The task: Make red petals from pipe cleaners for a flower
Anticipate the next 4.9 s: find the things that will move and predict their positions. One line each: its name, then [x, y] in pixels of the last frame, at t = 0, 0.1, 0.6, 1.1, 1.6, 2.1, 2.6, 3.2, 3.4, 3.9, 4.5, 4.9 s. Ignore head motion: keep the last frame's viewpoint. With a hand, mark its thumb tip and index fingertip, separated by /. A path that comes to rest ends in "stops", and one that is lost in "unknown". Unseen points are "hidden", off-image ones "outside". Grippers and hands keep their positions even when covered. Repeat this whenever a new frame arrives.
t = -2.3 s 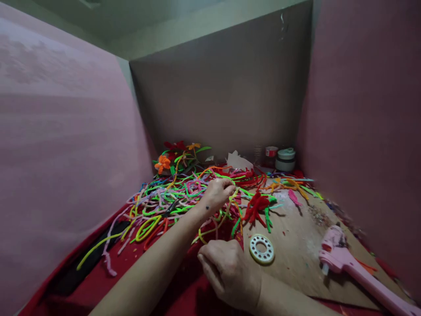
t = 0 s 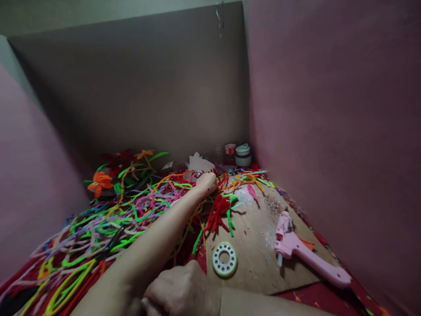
red pipe cleaner: [218, 182] [218, 182] [217, 177] [222, 155] [199, 151] [165, 151] [198, 205] [191, 225] [170, 245] [167, 241] [158, 238] [161, 235]
left hand: [216, 186]/[216, 186] [215, 186]/[215, 186] [215, 177]/[216, 178] [225, 138]/[226, 139] [205, 142]/[205, 142] [152, 125]/[149, 126] [188, 225]/[196, 218] [172, 235]/[173, 234] [171, 231]/[168, 239] [162, 224]/[153, 244] [152, 219]/[140, 243] [157, 221]/[157, 233]
right hand: [142, 312]/[152, 308] [142, 311]/[152, 308] [142, 311]/[151, 308] [140, 311]/[153, 305] [154, 290]/[158, 301] [157, 282]/[155, 294] [192, 211]/[185, 215] [187, 216]/[188, 226] [168, 241]/[167, 260] [160, 264]/[161, 262] [202, 227]/[190, 225] [218, 206]/[215, 208]

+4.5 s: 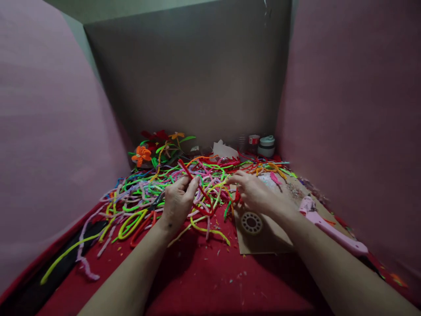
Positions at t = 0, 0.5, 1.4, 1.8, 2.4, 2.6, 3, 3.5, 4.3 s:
red pipe cleaner: [203, 194] [204, 194] [200, 188] [207, 191] [222, 195] [214, 196] [212, 204] [214, 194] [205, 190]
red pipe cleaner flower with green stem: [237, 197] [245, 189] [237, 193] [241, 188] stops
left hand: [199, 180]/[191, 195] [202, 182]/[199, 192] [195, 177]/[190, 192] [198, 181]/[198, 187] [224, 199]/[225, 187] [211, 183]/[215, 185] [211, 183]/[216, 181] [215, 189]/[223, 190] [206, 180]/[207, 184]
right hand: [235, 193]/[225, 191] [246, 182]/[243, 183] [242, 184]/[229, 178] [202, 202]/[204, 204] [220, 184]/[220, 186] [212, 193]/[213, 201] [209, 209]/[206, 216] [211, 217]/[204, 231] [213, 198]/[208, 213]

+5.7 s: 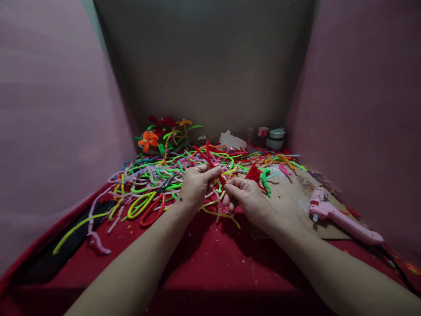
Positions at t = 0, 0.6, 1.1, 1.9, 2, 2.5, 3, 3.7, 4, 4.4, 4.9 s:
red pipe cleaner: [219, 176] [220, 171] [224, 173] [226, 180] [225, 178] [224, 182] [229, 172] [229, 168] [227, 178] [226, 181] [224, 193]
left hand: [225, 167]/[216, 175] [232, 175]/[226, 180] [231, 175]/[228, 183] [228, 185]/[223, 190] [229, 184]/[223, 190] [233, 180]/[235, 176] [232, 176]/[224, 187] [224, 179]/[220, 186] [225, 180]/[222, 186] [226, 177]/[226, 181] [229, 181]/[221, 187]
right hand: [223, 183]/[226, 192] [227, 185]/[226, 186] [230, 183]/[231, 184] [227, 186]/[231, 194] [228, 186]/[231, 194] [231, 179]/[232, 185] [230, 183]/[229, 191] [234, 179]/[226, 172] [229, 180]/[227, 186] [225, 185]/[228, 191] [226, 189]/[227, 190]

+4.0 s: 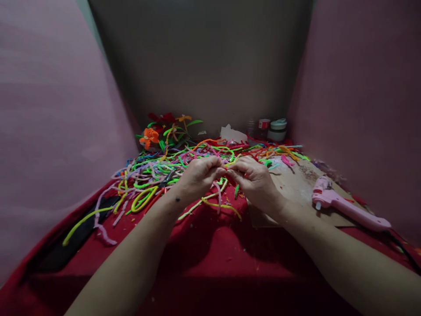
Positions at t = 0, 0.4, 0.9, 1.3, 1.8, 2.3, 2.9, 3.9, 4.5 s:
red pipe cleaner: [225, 169] [224, 172] [223, 184] [224, 177] [226, 177] [227, 184] [231, 171] [231, 173] [234, 174]
left hand: [224, 171]/[221, 177] [225, 168]/[225, 172] [228, 172]/[220, 178] [228, 177]/[220, 181] [226, 184]/[225, 184] [226, 187]/[225, 187] [234, 171]/[228, 176] [236, 177]/[230, 180] [240, 183]/[234, 177]
right hand: [227, 170]/[226, 177] [224, 176]/[226, 182] [224, 180]/[226, 181] [227, 178]/[227, 177] [229, 179]/[228, 179] [226, 173]/[229, 179] [231, 169]/[236, 177] [231, 172]/[235, 177] [234, 168]/[238, 168]

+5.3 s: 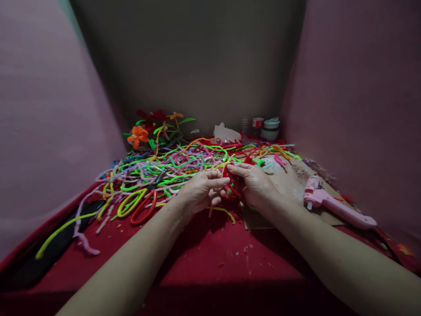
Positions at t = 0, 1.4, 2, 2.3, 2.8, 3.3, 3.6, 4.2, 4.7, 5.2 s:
red pipe cleaner: [230, 180] [220, 164] [225, 170] [226, 173] [228, 172] [222, 175] [224, 171] stops
left hand: [232, 182]/[227, 181] [222, 174]/[224, 168] [226, 177]/[225, 177] [224, 179]/[222, 180] [220, 175]/[219, 176] [223, 174]/[221, 181] [220, 176]/[219, 180] [218, 180]/[216, 184] [222, 183]/[222, 182] [222, 179]/[222, 182]
right hand: [227, 169]/[231, 168] [224, 167]/[225, 170] [226, 164]/[224, 167] [226, 162]/[227, 169] [227, 164]/[228, 168] [222, 174]/[226, 169] [221, 174]/[224, 166] [219, 178]/[220, 175] [222, 174]/[226, 175] [223, 175]/[226, 175]

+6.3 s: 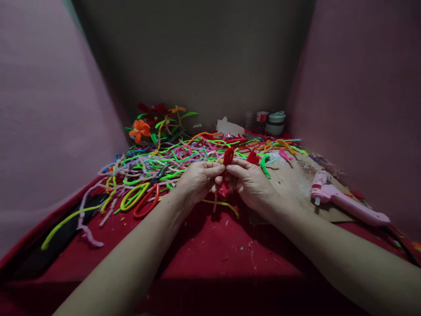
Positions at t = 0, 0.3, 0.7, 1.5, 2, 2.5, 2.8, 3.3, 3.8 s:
red pipe cleaner: [228, 159] [231, 160] [226, 165] [228, 165] [224, 169] [224, 173] [220, 176] [222, 172] [238, 155]
left hand: [229, 168]/[226, 173] [231, 166]/[223, 164] [224, 171]/[226, 173] [225, 171]/[227, 165] [226, 165]/[229, 163] [227, 168]/[228, 167] [223, 169]/[222, 174] [224, 162]/[222, 169] [227, 171]/[224, 179]
right hand: [227, 169]/[225, 166] [230, 168]/[226, 168] [228, 172]/[220, 171] [223, 169]/[221, 173] [221, 174]/[228, 184] [220, 182]/[227, 187] [215, 183]/[223, 189] [219, 178]/[228, 184] [233, 156]/[238, 163]

